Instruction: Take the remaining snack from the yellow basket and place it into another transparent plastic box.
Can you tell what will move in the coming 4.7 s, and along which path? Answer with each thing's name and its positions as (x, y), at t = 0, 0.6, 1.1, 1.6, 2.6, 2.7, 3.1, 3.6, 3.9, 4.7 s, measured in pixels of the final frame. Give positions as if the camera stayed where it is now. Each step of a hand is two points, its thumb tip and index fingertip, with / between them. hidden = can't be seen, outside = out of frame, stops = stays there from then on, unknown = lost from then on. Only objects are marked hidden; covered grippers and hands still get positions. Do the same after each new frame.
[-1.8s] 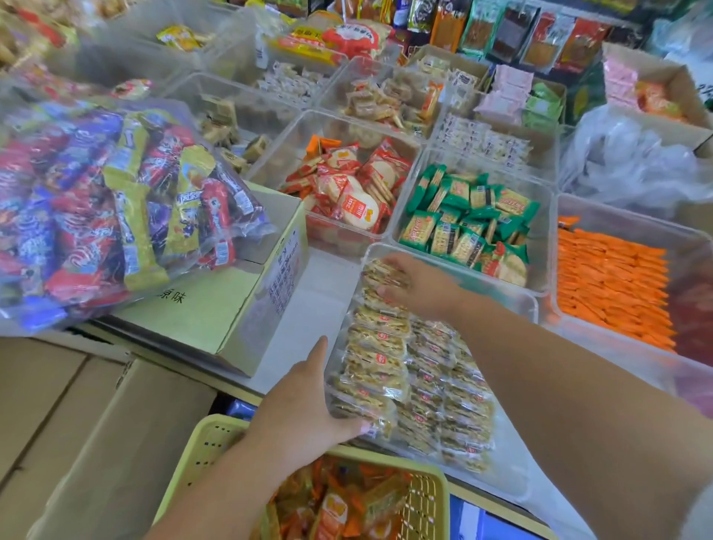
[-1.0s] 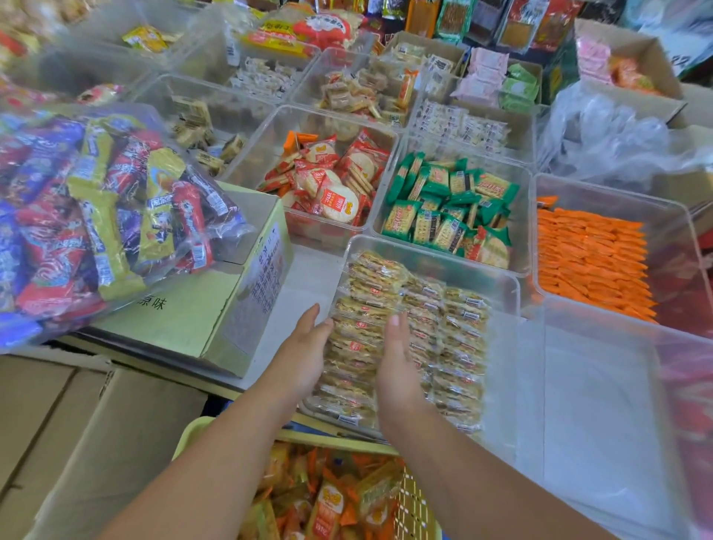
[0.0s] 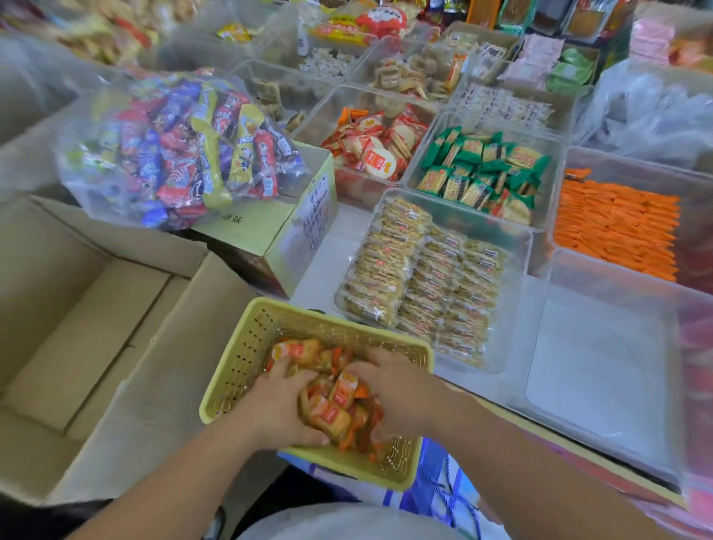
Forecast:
small bunch of orange-edged cracker packets: hidden hidden (354, 404) (431, 408) (532, 386) (529, 391) (527, 403) (543, 390) (561, 398) (561, 398)
orange-edged cracker packet: hidden hidden hidden hidden (637, 420) (637, 416) (605, 406) (676, 396) (640, 390) (588, 341)
handful of orange-edged cracker packets: (334, 403) (335, 421) (319, 410) (366, 372) (548, 422) (548, 419) (525, 405) (565, 405) (568, 390) (552, 388)
left hand: (331, 439)/(316, 366) (335, 448)/(328, 396) (326, 421)/(295, 406) (372, 398)/(354, 388) (547, 408)/(549, 405) (545, 405)/(551, 402) (529, 390)/(526, 390) (576, 378)/(568, 379) (572, 357)/(583, 374) (557, 361)/(552, 362)
right hand: (376, 438)/(347, 364) (390, 440)/(333, 379) (347, 439)/(346, 379) (414, 399)/(428, 383) (532, 383)/(542, 383) (532, 395)/(537, 388) (542, 404)/(530, 388) (555, 391)/(549, 368) (608, 381)/(580, 375) (571, 355)/(580, 356)

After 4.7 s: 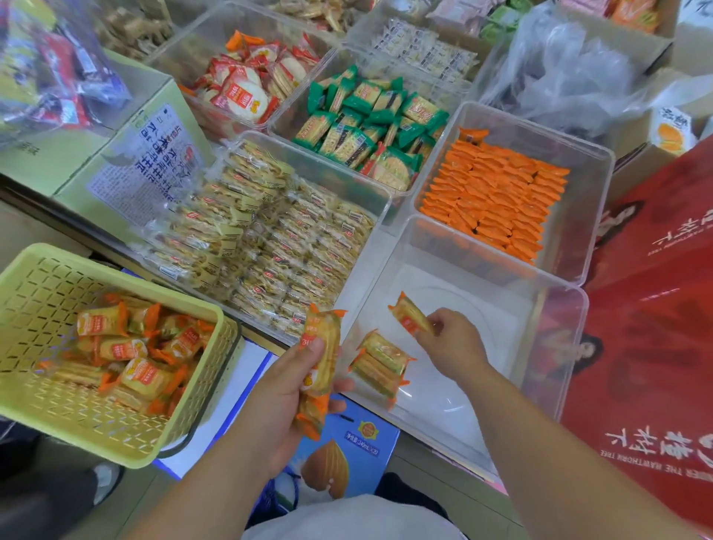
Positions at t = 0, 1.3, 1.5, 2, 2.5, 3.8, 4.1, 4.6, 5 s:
orange-edged cracker packet: (412, 316) (379, 351) (377, 354) (385, 360) stops
handful of orange-edged cracker packets: (319, 365) (316, 364) (330, 351) (417, 337) (395, 358) (395, 353) (398, 350) (395, 343) (393, 338)
left hand: (322, 337)/(341, 336) (325, 340)/(340, 339) (339, 341)/(348, 341) (396, 324)/(411, 317) (385, 340)/(389, 349) (372, 353)/(396, 328) (374, 349)/(399, 310) (302, 360)/(294, 342) (123, 382)/(110, 306)
right hand: (414, 329)/(423, 331) (387, 357)/(376, 351) (397, 359)/(379, 366) (404, 370)/(384, 353) (408, 355)/(408, 346) (382, 390)/(412, 332) (379, 390)/(414, 332) (332, 355)/(339, 321) (138, 420)/(154, 388)

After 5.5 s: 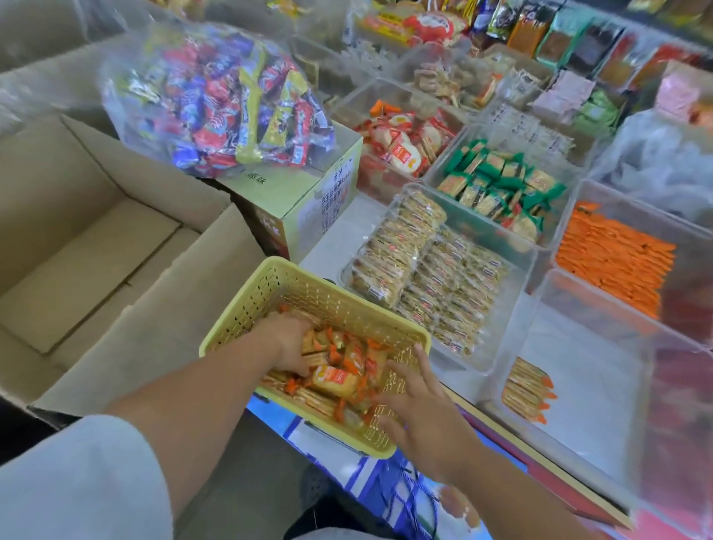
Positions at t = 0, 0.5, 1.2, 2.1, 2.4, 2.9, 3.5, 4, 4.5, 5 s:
bunch of orange-edged cracker packets: (314, 345) (289, 314) (312, 365) (581, 397) (572, 386) (532, 331) (531, 328) (523, 341) (534, 351) (536, 364)
orange-edged cracker packet: hidden (255, 314) (276, 407) (538, 414) (523, 377) (508, 372) (493, 381) (501, 398) (563, 331) (547, 336)
left hand: (309, 373)/(309, 321) (296, 336)/(281, 312) (314, 381)/(308, 348) (613, 406)/(558, 398) (571, 377)/(541, 367) (552, 363)/(526, 360) (521, 375)/(516, 364) (522, 366)/(511, 356) (577, 338)/(579, 332) (546, 328)/(543, 327)
right hand: (379, 414)/(369, 397) (347, 376)/(347, 356) (361, 347)/(352, 333) (604, 387)/(553, 383) (593, 375)/(561, 370) (550, 337)/(552, 330) (534, 336)/(546, 330) (531, 355)/(522, 341) (522, 355)/(536, 318) (531, 364)/(537, 349)

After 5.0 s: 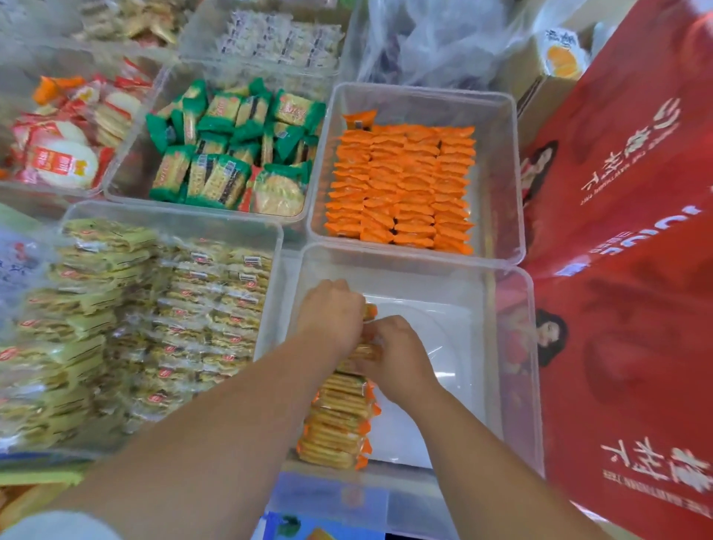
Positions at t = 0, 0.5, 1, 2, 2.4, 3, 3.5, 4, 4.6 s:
bunch of orange-edged cracker packets: (361, 356) (372, 352) (343, 361) stops
small bunch of orange-edged cracker packets: hidden hidden hidden hidden hidden hidden hidden outside (256, 457)
pair of orange-edged cracker packets: hidden hidden hidden hidden outside outside outside outside (374, 459)
left hand: (350, 312)/(355, 306) (347, 339)/(359, 291) (266, 466)/(271, 439) outside/(76, 530) outside outside outside outside (280, 456)/(280, 474)
right hand: (350, 364)/(357, 337) (351, 365)/(358, 343) (342, 372)/(358, 339) outside outside outside outside outside (361, 438)/(361, 423)

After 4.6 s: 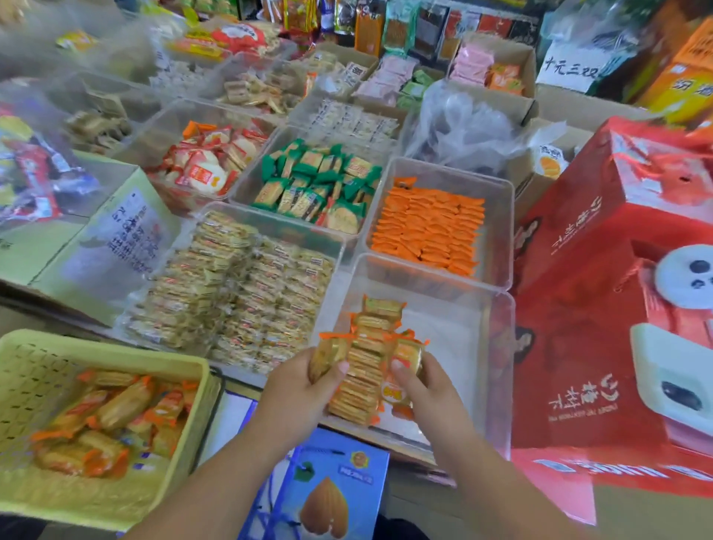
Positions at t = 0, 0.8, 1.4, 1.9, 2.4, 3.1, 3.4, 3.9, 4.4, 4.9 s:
small bunch of orange-edged cracker packets: (330, 356) (399, 318) (391, 324) (389, 322) (383, 320) (377, 324) stops
pair of orange-edged cracker packets: (402, 367) (437, 357) (416, 310) (402, 305) (378, 298) (382, 303) stops
single orange-edged cracker packet: hidden hidden hidden (394, 352) (394, 352) (384, 380) (414, 422) (392, 426) hidden hidden
left hand: (345, 357)/(343, 369) (404, 328)/(385, 322) (385, 355)/(381, 335) (384, 362)/(382, 346) (385, 363)/(387, 342) (385, 396)/(383, 370) (370, 413)/(349, 379) (369, 418)/(343, 359) (177, 409)/(173, 386) (79, 473)/(108, 397)
right hand: (393, 361)/(392, 357) (426, 357)/(433, 356) (413, 323)/(425, 308) (400, 310)/(418, 305) (394, 305)/(391, 300) (388, 376)/(382, 366) (425, 415)/(423, 411) (401, 421)/(394, 415) (284, 393)/(287, 375) (173, 449)/(166, 415)

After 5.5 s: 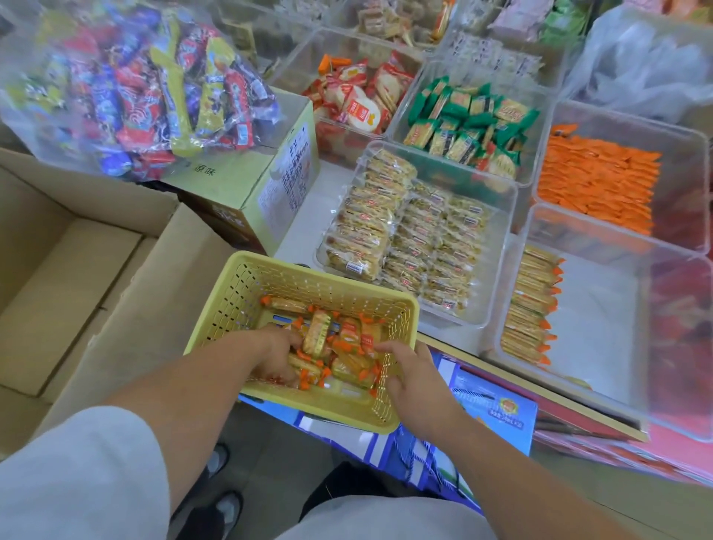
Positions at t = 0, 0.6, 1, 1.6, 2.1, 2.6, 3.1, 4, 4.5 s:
stack of orange-edged cracker packets: (285, 359) (355, 325) (553, 371) (647, 359) (645, 356) (603, 322) (569, 354) (553, 350) (560, 350)
left hand: (302, 384)/(298, 342) (358, 331)/(349, 315) (570, 353)/(535, 362) (661, 338)/(608, 307) (650, 332)/(628, 308) (568, 359)/(514, 322) (560, 367)/(504, 325) (574, 359)/(510, 331) (563, 370)/(533, 325)
right hand: (396, 372)/(373, 344) (408, 352)/(416, 300) (562, 349)/(526, 342) (641, 336)/(602, 325) (641, 340)/(595, 325) (597, 320)/(607, 297) (572, 374)/(561, 330) (547, 361)/(550, 326) (548, 353)/(546, 318)

